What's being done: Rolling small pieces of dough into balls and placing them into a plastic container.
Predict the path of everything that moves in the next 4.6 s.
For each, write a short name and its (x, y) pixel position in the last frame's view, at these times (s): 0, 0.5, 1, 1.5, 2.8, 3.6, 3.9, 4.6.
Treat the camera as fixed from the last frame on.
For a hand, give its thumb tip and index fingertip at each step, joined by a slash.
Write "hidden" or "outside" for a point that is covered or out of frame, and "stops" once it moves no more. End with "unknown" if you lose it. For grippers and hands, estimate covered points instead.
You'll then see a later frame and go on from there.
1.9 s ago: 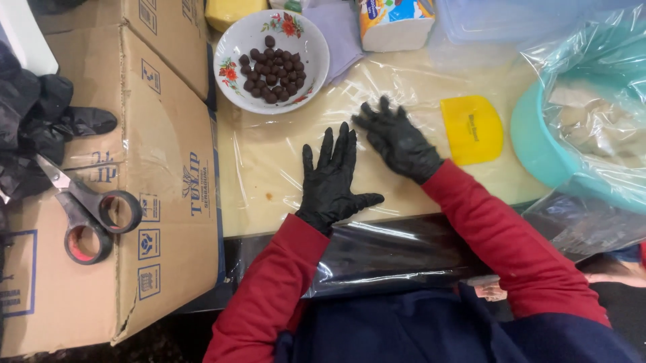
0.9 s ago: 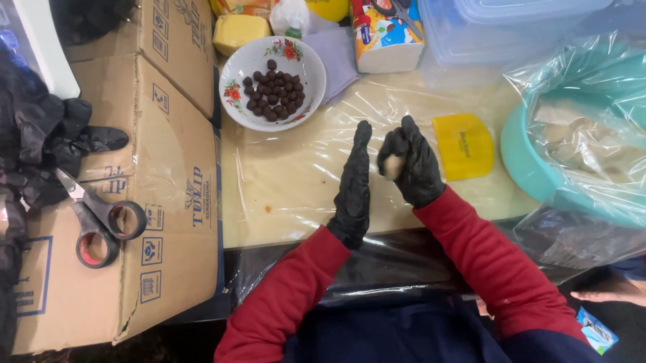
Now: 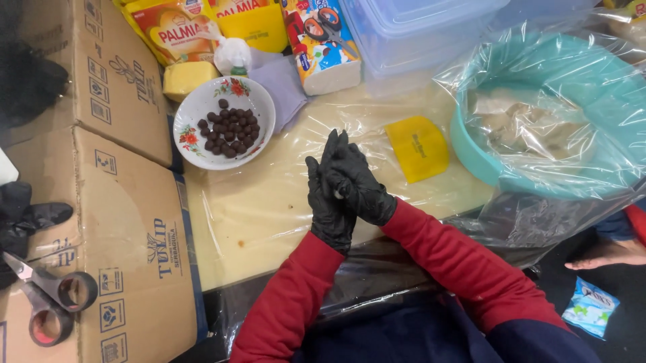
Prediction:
small piece of pale dough: (339, 191) (349, 181) (344, 178) (340, 182) (352, 206) (344, 197) stops
left hand: (327, 160)/(334, 135) (311, 169)/(324, 147) (295, 180)/(287, 155) (300, 178)/(282, 157) (345, 219)/(341, 188) (365, 236)/(347, 200) (343, 218)/(330, 184) (346, 217)/(336, 177)
right hand: (323, 168)/(323, 153) (334, 170)/(336, 173) (335, 174)/(327, 158) (329, 187)/(316, 175) (361, 202)/(344, 193) (340, 215)/(328, 182) (354, 198)/(334, 171) (348, 198)/(341, 185)

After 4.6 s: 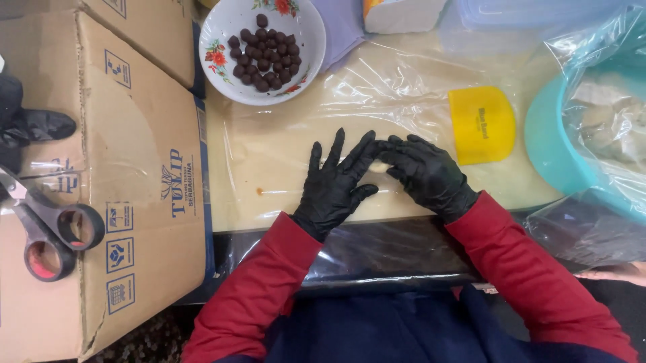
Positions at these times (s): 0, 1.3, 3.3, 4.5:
small piece of pale dough: (380, 165) hidden (394, 164) (389, 156)
left hand: (376, 189)/(376, 143) (386, 195)/(385, 149) (403, 194)/(386, 138) (400, 194)/(371, 123)
right hand: (383, 169)/(380, 152) (393, 184)/(383, 157) (395, 157)/(386, 128) (381, 124)/(384, 110)

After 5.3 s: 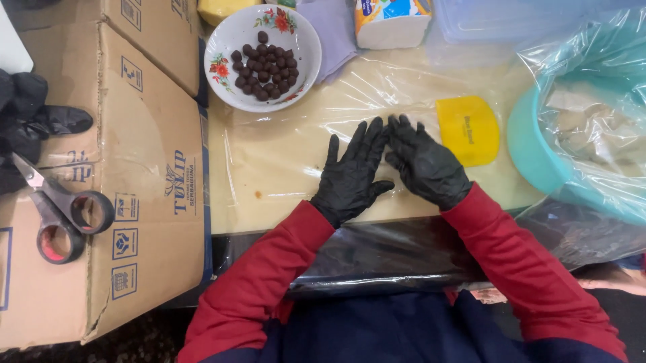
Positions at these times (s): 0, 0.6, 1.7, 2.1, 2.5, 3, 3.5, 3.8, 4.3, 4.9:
small piece of pale dough: (387, 163) (391, 167) (391, 148) (386, 148) (385, 145) (387, 146) (378, 153) (376, 156) (380, 152) (386, 148)
left hand: (392, 184)/(383, 131) (397, 189)/(390, 141) (400, 173)/(387, 122) (397, 169)/(383, 116) (396, 167)/(384, 115) (397, 167)/(388, 119) (387, 172)/(386, 112) (390, 174)/(386, 110) (387, 180)/(385, 109) (395, 171)/(385, 109)
right hand: (390, 157)/(383, 131) (392, 173)/(388, 147) (394, 142)/(388, 117) (379, 147)/(382, 116) (375, 150)/(382, 118) (381, 150)/(386, 126) (370, 168)/(376, 134) (369, 175)/(374, 140) (366, 176)/(367, 146) (389, 159)/(384, 133)

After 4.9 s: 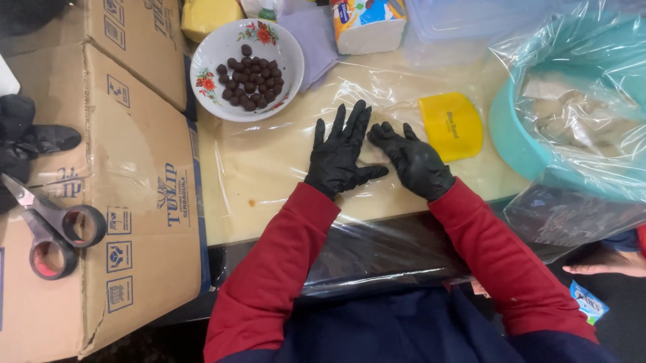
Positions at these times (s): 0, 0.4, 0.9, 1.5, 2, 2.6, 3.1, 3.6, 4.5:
small piece of pale dough: (374, 148) (371, 145) (364, 146) (359, 152) (368, 137) (375, 138) (374, 139) (365, 140) hidden
left hand: (385, 170)/(370, 110) (385, 170)/(362, 110) (375, 166)/(355, 108) (372, 169)/(349, 108) (377, 179)/(350, 109) (384, 177)/(349, 108) (383, 176)/(350, 108) (379, 177)/(350, 108) (369, 175)/(350, 110)
right hand: (378, 158)/(371, 134) (366, 151)/(367, 117) (357, 154)/(358, 120) (353, 169)/(349, 136) (358, 179)/(350, 146) (376, 184)/(370, 147) (375, 170)/(373, 136) (361, 158)/(360, 128) (352, 155)/(348, 128)

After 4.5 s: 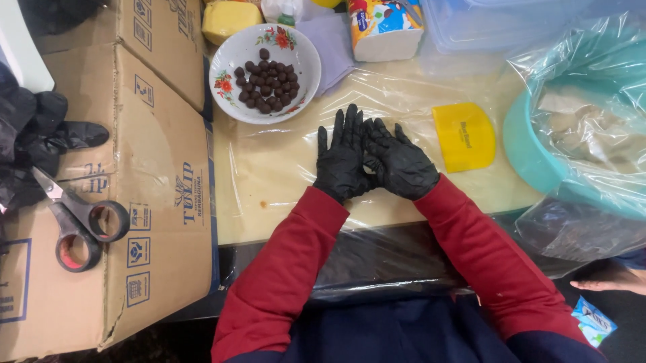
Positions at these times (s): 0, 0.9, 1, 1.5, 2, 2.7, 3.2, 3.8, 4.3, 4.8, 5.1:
left hand: (380, 180)/(364, 116) (392, 182)/(366, 115) (389, 180)/(365, 116) (386, 180)/(363, 115) (393, 181)/(364, 113) (391, 181)/(365, 113) (381, 175)/(363, 114) (388, 183)/(363, 114) (396, 180)/(363, 114) (395, 182)/(363, 113) (388, 181)/(364, 116)
right hand: (364, 161)/(361, 134) (375, 158)/(378, 125) (367, 166)/(369, 131) (370, 177)/(363, 149) (376, 187)/(373, 146) (370, 152)/(370, 125) (363, 172)/(360, 138) (372, 186)/(363, 154) (385, 175)/(379, 147) (388, 150)/(387, 124) (369, 162)/(373, 123)

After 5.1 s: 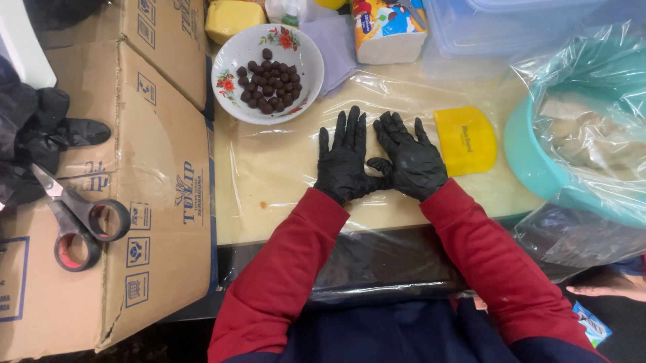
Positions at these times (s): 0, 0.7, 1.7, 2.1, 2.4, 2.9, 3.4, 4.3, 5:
right hand: (370, 164)/(375, 125) (368, 177)/(367, 145) (389, 171)/(381, 151) (393, 156)/(391, 133) (379, 154)/(380, 124) (366, 159)/(368, 126) (367, 169)/(365, 136) (397, 181)/(395, 147) (379, 193)/(374, 163)

